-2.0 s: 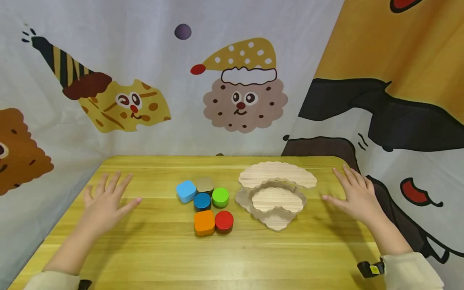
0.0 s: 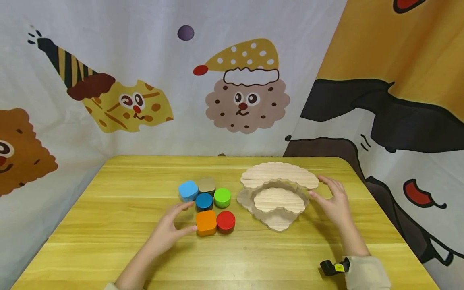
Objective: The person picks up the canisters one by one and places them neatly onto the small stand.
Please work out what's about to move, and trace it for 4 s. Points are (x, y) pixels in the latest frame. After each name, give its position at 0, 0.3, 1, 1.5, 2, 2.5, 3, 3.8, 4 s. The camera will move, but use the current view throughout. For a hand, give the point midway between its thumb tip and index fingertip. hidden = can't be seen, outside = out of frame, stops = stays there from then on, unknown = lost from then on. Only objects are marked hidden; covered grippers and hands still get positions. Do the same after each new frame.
orange square canister: (206, 223) (206, 223) (207, 223) (206, 223) (203, 221) (202, 218) (206, 211) (225, 200) (231, 197)
left hand: (196, 215) (202, 221) (205, 222) (206, 223) (203, 220) (202, 217) (205, 211) (225, 199) (232, 196)

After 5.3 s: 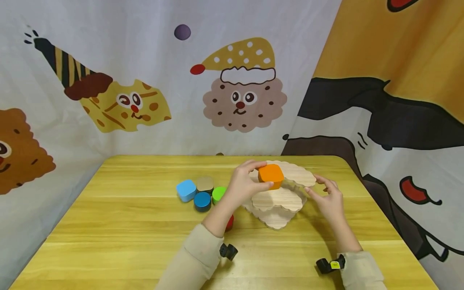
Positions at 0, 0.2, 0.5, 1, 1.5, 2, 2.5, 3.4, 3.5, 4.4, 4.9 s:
orange square canister: (270, 177) (278, 175) (287, 170) (299, 168) (307, 168) (307, 171) stops
left hand: (273, 174) (279, 172) (289, 167) (301, 164) (310, 164) (310, 167) (310, 167) (292, 166) (290, 168) (258, 192) (240, 201)

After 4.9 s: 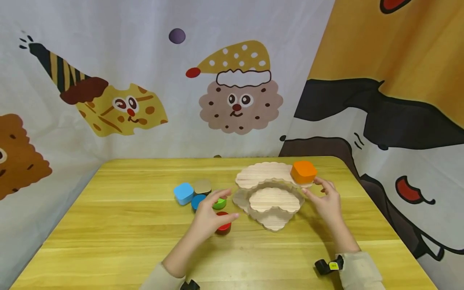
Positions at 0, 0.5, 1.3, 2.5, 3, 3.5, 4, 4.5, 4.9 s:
red round canister: (223, 223) (223, 223) (222, 223) (222, 223) (225, 213) (235, 198) (249, 186) (261, 174) (271, 168)
left hand: (237, 203) (228, 212) (224, 221) (225, 221) (228, 211) (239, 195) (253, 183) (265, 171) (275, 164)

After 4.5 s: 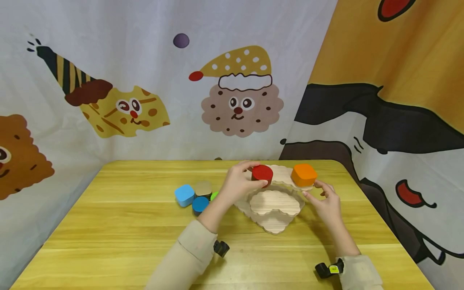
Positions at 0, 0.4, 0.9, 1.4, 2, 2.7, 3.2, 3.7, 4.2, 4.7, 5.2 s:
red round canister: (262, 176) (272, 169) (279, 166) (280, 168) stops
left hand: (266, 173) (275, 166) (283, 162) (284, 164) (283, 167) (276, 167) (262, 172) (244, 181) (227, 190) (222, 195) (224, 198)

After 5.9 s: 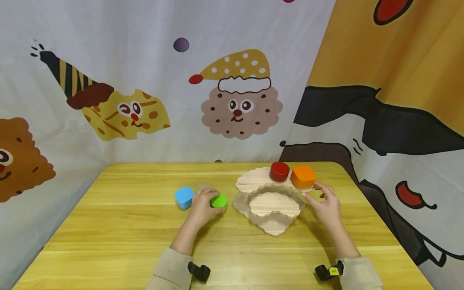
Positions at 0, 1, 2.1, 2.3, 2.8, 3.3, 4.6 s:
green round canister: (218, 203) (219, 195) (237, 174) (244, 172) (256, 170) (261, 172) (260, 173)
left hand: (223, 202) (225, 194) (242, 172) (249, 170) (262, 168) (265, 170) (249, 173)

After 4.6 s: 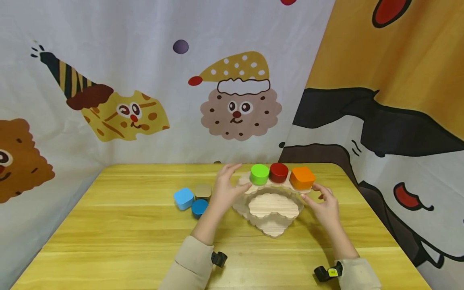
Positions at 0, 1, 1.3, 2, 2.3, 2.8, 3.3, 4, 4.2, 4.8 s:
dark blue round canister: (199, 209) (199, 209) (199, 209) (200, 209) (200, 209) (200, 209) (203, 207) (212, 198) (217, 194) (232, 181)
left hand: (248, 174) (213, 193) (205, 199) (201, 206) (201, 207) (201, 207) (205, 206) (215, 196) (220, 191) (235, 178)

